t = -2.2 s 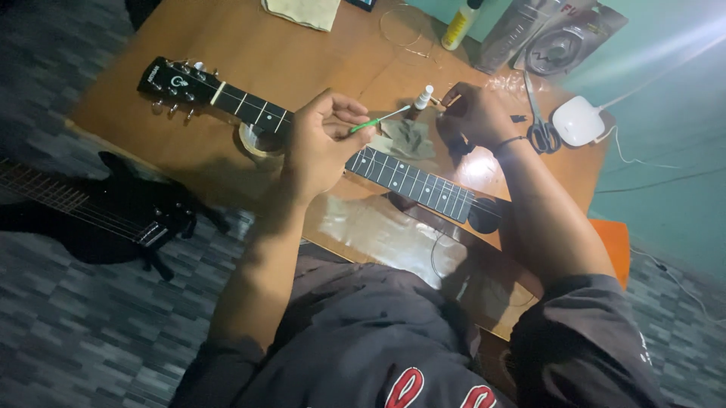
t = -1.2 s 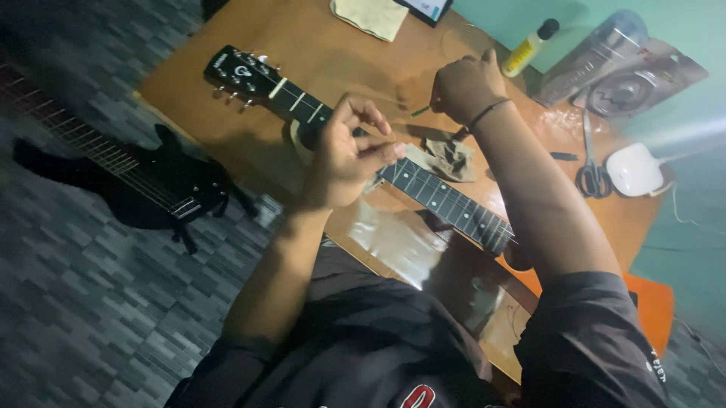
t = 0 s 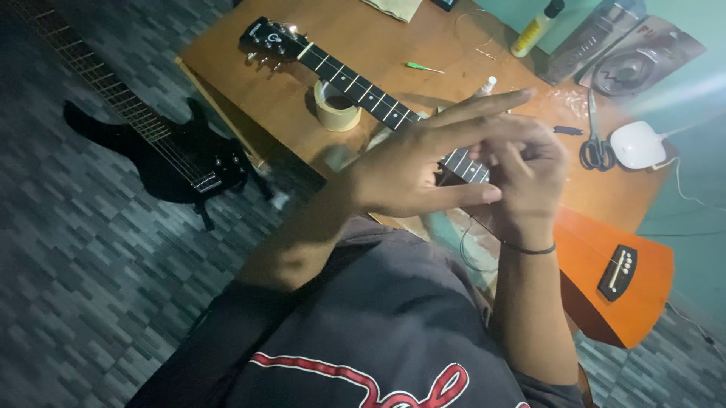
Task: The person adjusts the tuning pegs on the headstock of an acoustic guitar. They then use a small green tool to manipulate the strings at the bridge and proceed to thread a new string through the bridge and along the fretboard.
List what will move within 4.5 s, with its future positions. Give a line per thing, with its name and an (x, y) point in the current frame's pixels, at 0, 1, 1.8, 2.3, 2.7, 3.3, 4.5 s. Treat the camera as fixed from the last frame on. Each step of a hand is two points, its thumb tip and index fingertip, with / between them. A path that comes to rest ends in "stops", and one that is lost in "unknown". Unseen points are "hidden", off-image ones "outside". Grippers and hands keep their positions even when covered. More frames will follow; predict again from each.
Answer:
loose metal guitar string: hidden (480, 192) (471, 204) (522, 184) (503, 224) (494, 194) (483, 186)
left hand: (496, 193)/(529, 126) (470, 192)/(465, 213) (452, 199)/(447, 190) (458, 149)/(478, 157) (447, 152)/(462, 168) (434, 138)/(432, 151) (472, 181)/(478, 179)
right hand: (491, 145)/(486, 140) (530, 175)/(529, 172) (489, 203)/(488, 203) (525, 191)/(521, 194) (533, 193)/(528, 195) (541, 207)/(526, 205) (505, 184)/(511, 186)

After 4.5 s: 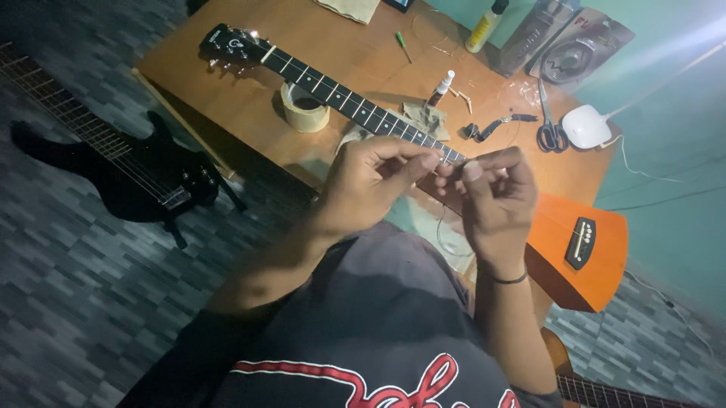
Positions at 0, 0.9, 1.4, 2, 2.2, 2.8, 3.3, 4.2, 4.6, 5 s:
loose metal guitar string: (448, 165) (407, 178) (403, 173) (422, 169) (433, 160) (398, 195) (379, 128) (387, 170) (402, 174) (412, 173)
left hand: (437, 159)/(443, 158) (408, 119)/(406, 142) (406, 117)/(423, 145) (407, 123)/(417, 147) (425, 147)/(428, 167) (399, 152)/(404, 172) (334, 114)/(350, 133) (358, 113)/(373, 137) (360, 126)/(370, 147) (375, 151)/(363, 178)
right hand: (469, 163)/(474, 166) (416, 192)/(424, 189) (453, 182)/(452, 184) (454, 181)/(452, 146) (445, 168)/(422, 149) (621, 141)/(603, 87) (524, 163)/(524, 165) (402, 162)/(414, 171) (431, 151)/(436, 157) (445, 142)/(447, 147)

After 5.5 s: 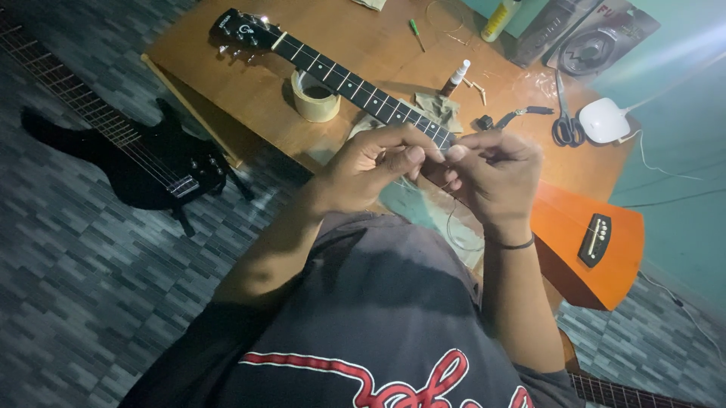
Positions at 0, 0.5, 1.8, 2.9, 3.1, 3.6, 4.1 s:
loose metal guitar string: (436, 156) (429, 154) (423, 181) (420, 77) (451, 194) (442, 138) (436, 175)
left hand: (420, 151)/(446, 153) (421, 147)/(416, 147) (399, 124)/(393, 134) (353, 69)/(356, 80) (375, 87)/(378, 98) (409, 121)/(417, 117) (373, 88)/(376, 93)
right hand: (451, 148)/(460, 150) (433, 163)/(434, 144) (481, 171)/(486, 182) (502, 185)/(505, 191) (523, 197)/(518, 195) (448, 145)/(452, 151) (463, 179)/(462, 170)

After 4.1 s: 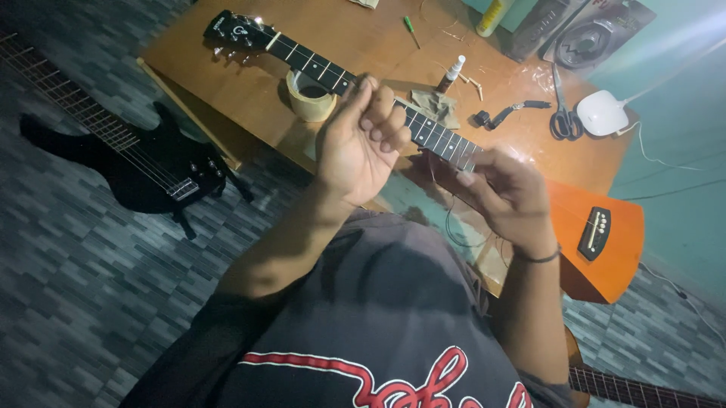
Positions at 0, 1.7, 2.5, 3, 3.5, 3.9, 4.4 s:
loose metal guitar string: (432, 170) (462, 189) (421, 176) (428, 160) (460, 158) (435, 178) (441, 180)
left hand: (366, 84)/(370, 88) (407, 106)/(412, 109) (385, 93)/(386, 99) (384, 96)/(383, 107) (397, 109)/(394, 116) (410, 110)/(408, 119) (416, 110)/(414, 112)
right hand: (460, 174)/(458, 165) (646, 148)/(633, 148) (450, 164)/(452, 174) (439, 188)/(448, 174) (463, 158)/(476, 167) (463, 149)/(485, 154) (470, 153)/(507, 121)

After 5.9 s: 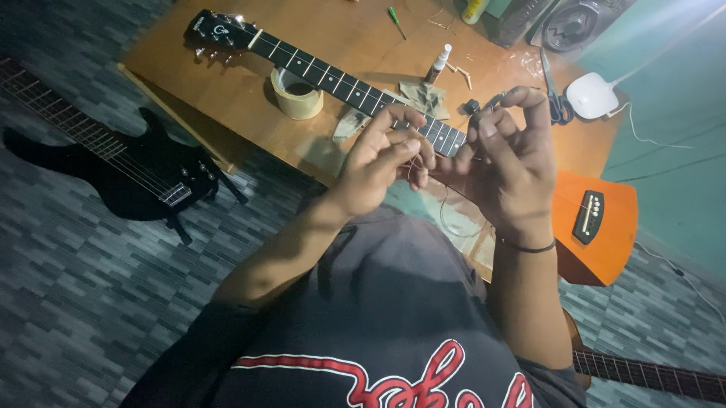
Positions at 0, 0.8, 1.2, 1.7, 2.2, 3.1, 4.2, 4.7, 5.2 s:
loose metal guitar string: (437, 168) (433, 161) (434, 170) (394, 97) (418, 160) (443, 162) (443, 181) (409, 179) (423, 169)
left hand: (416, 144)/(421, 128) (404, 115)/(407, 135) (357, 83)/(357, 103) (339, 71)/(347, 88) (289, 54)/(304, 68) (417, 144)/(425, 171) (404, 130)/(410, 157) (394, 119)/(400, 142) (381, 120)/(388, 147)
right hand: (484, 124)/(509, 101) (490, 162)/(477, 158) (515, 258)/(491, 293) (626, 212)/(597, 206) (556, 221)/(523, 222) (449, 167)/(445, 139) (407, 214)/(405, 190) (406, 201)/(409, 178) (449, 192)/(455, 189)

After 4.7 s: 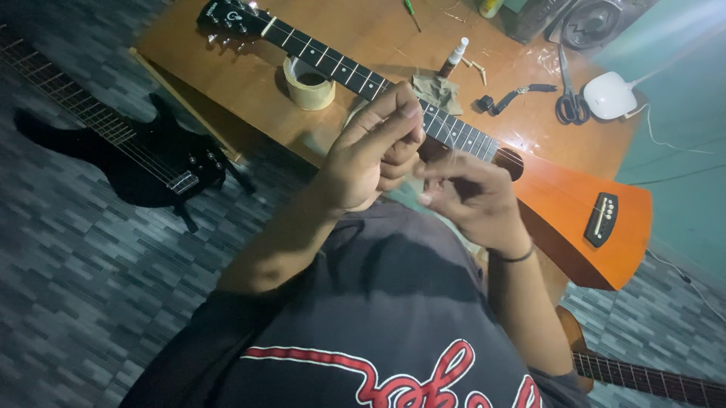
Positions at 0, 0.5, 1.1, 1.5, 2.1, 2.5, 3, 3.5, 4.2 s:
loose metal guitar string: (422, 172) (437, 164) (464, 184) (451, 180) (456, 196) (451, 156) (449, 151) (454, 148) (431, 153)
left hand: (411, 109)/(416, 134) (399, 110)/(404, 139) (397, 91)/(399, 120) (402, 93)/(410, 114) (401, 89)/(410, 112) (403, 92)/(411, 114) (418, 104)/(426, 127) (417, 106)/(425, 127) (351, 55)/(366, 80)
right hand: (417, 196)/(421, 172) (461, 187)/(467, 185) (537, 178)/(550, 176) (504, 180)/(518, 175) (520, 189)/(528, 176) (494, 166)/(517, 168) (457, 163)/(475, 166) (459, 162)/(474, 167) (483, 187)/(475, 190)

